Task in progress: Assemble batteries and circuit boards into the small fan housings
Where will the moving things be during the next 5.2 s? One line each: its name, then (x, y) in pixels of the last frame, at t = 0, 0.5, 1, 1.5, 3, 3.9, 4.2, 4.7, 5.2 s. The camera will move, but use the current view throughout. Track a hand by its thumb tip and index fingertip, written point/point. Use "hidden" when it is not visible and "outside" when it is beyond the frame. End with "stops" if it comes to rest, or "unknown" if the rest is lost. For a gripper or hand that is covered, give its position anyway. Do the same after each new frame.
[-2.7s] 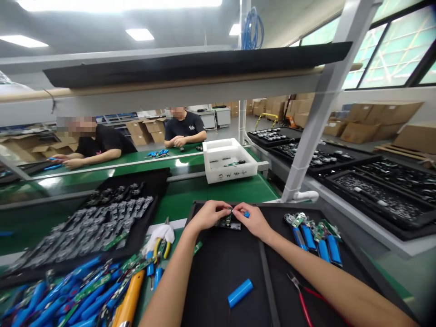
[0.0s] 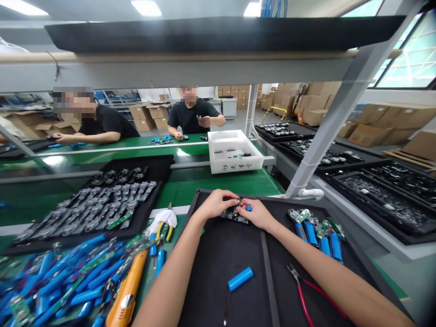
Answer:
black fan housing: (234, 214) (234, 215) (235, 215) (235, 215) (238, 209) (246, 207) (247, 207) (247, 205) (225, 203)
green circuit board wired to a blue battery: (247, 207) (246, 208) (246, 208) (246, 208) (244, 197) (252, 191) (254, 191) (252, 191) (247, 207)
left hand: (238, 202)/(240, 201) (238, 202)/(240, 201) (238, 202)/(240, 202) (238, 202)/(240, 201) (240, 215)/(237, 212) (245, 200)/(244, 204) (246, 198)/(245, 203) (242, 198)/(244, 202) (223, 198)/(225, 203)
right hand: (237, 208)/(242, 213) (237, 208)/(242, 213) (237, 208)/(242, 213) (237, 207)/(242, 213) (242, 197)/(244, 201) (246, 193)/(247, 202) (248, 191)/(248, 199) (248, 191)/(249, 200) (238, 206)/(235, 204)

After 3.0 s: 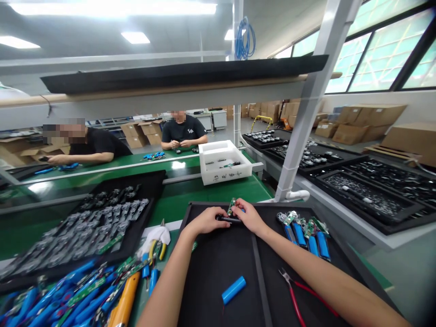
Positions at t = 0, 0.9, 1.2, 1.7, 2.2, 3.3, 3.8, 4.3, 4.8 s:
black fan housing: (228, 219) (235, 216) (237, 215) (236, 214) (211, 217) outside outside hidden outside
green circuit board wired to a blue battery: (233, 206) (240, 200) (242, 199) (241, 199) (233, 216) outside outside outside outside
left hand: (230, 224)/(229, 222) (234, 209)/(234, 214) (234, 207)/(234, 212) (232, 208)/(234, 211) (210, 210)/(214, 214) outside unknown
right hand: (231, 206)/(233, 210) (234, 202)/(237, 210) (236, 200)/(238, 208) (236, 200)/(238, 208) (224, 216)/(223, 214) outside outside outside outside/(212, 298)

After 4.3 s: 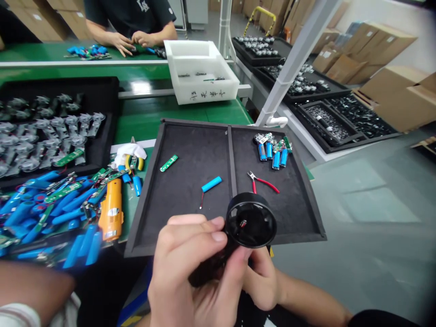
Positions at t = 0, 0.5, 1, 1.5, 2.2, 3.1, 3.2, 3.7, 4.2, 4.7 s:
black fan housing: hidden (188, 187) (214, 200) (220, 191) (225, 177) stops
green circuit board wired to a blue battery: (207, 236) (201, 227) (206, 224) (205, 213) (207, 210) (213, 207) (214, 208) (214, 209) (210, 209) (193, 212)
red-handled cutting pliers: (259, 182) (259, 182) (259, 182) (259, 182) (260, 186) (242, 218) (236, 220) (234, 216) (230, 216) (231, 214)
left hand: (235, 244)/(216, 229) (192, 195)/(190, 185) (213, 212)/(210, 193) (211, 214)/(208, 214) (216, 208)/(216, 207) (219, 207)/(222, 204) (221, 207)/(223, 204) (220, 209)/(224, 203) (216, 208)/(219, 205) (194, 200)/(196, 198)
right hand: (226, 269)/(215, 255) (201, 207)/(193, 180) (233, 187)/(229, 185) (221, 200)/(217, 194) (261, 198)/(267, 205) (244, 234)/(239, 228) (240, 237)/(234, 230) (239, 226)/(236, 232) (233, 226)/(230, 231) (237, 224)/(232, 231)

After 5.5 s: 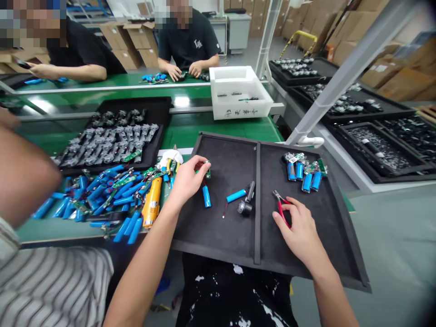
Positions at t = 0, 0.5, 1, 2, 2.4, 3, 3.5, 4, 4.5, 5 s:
black fan housing: (248, 200) (248, 200) (248, 200) (248, 200) (248, 200) (248, 200) (248, 200) (248, 200) (248, 200) (243, 209)
green circuit board wired to a blue battery: (207, 182) (208, 205) (209, 231) stops
blue battery with lead: (236, 195) (236, 195) (231, 200) (219, 212) (218, 214) (218, 215) (220, 214) (219, 215) (218, 216) (212, 211)
narrow green circuit board: (202, 170) (202, 170) (203, 167) (205, 196) (211, 200) (211, 202) (212, 205) (209, 204) (211, 205) (203, 199)
left hand: (209, 164)/(208, 166) (199, 190)/(203, 187) (203, 172)/(203, 172) (209, 197)/(207, 186) (212, 207)/(213, 195) (211, 209)/(213, 198) (211, 210)/(214, 201) (207, 208)/(210, 199) (210, 210)/(213, 203) (210, 202)/(202, 189)
right hand: (276, 214)/(281, 209) (229, 217)/(219, 212) (222, 208)/(223, 210) (218, 204)/(212, 203) (217, 206)/(215, 206) (216, 206)/(216, 208) (215, 207)/(218, 209) (213, 207)/(209, 207) (215, 208)/(214, 206) (245, 208)/(237, 191)

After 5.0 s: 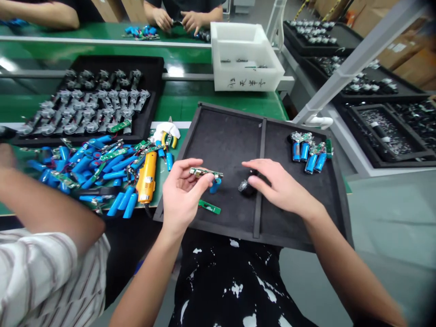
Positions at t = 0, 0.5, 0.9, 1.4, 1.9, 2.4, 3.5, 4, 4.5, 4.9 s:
black fan housing: (249, 184) (253, 185) (243, 187) (235, 195) (233, 196) (234, 201) (238, 206) stops
blue battery with lead: (215, 185) (208, 189) stops
narrow green circuit board: (206, 173) (200, 169) (225, 183) (212, 201) (217, 201) (223, 204) (225, 206) (226, 206) (226, 204) (228, 202)
left hand: (213, 176)/(205, 162) (211, 174)/(209, 169) (230, 187)/(235, 183) (222, 206)/(221, 204) (220, 206)/(222, 203) (223, 202)/(228, 200) (226, 210)/(229, 209) (228, 210)/(229, 212) (219, 207)/(233, 203) (221, 207)/(236, 202)
right hand: (249, 185)/(241, 167) (256, 189)/(255, 176) (244, 190)/(241, 185) (237, 201)/(236, 196) (233, 203)/(228, 201) (231, 200)/(229, 199) (234, 203)/(232, 205) (234, 204)/(234, 205) (234, 202)/(234, 202) (233, 200)/(234, 200)

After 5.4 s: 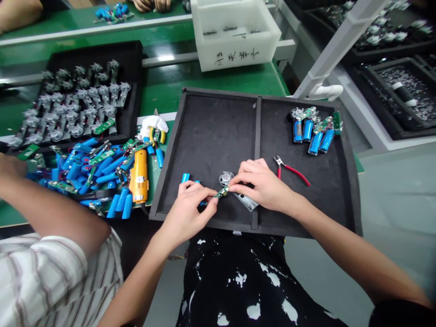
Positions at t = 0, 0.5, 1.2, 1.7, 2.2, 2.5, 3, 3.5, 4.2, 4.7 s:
black fan housing: (238, 192) (232, 198) stops
narrow green circuit board: (221, 193) (215, 201) (217, 202) stops
right hand: (230, 189)/(231, 189) (237, 193)/(234, 186) (250, 181)/(246, 182) stops

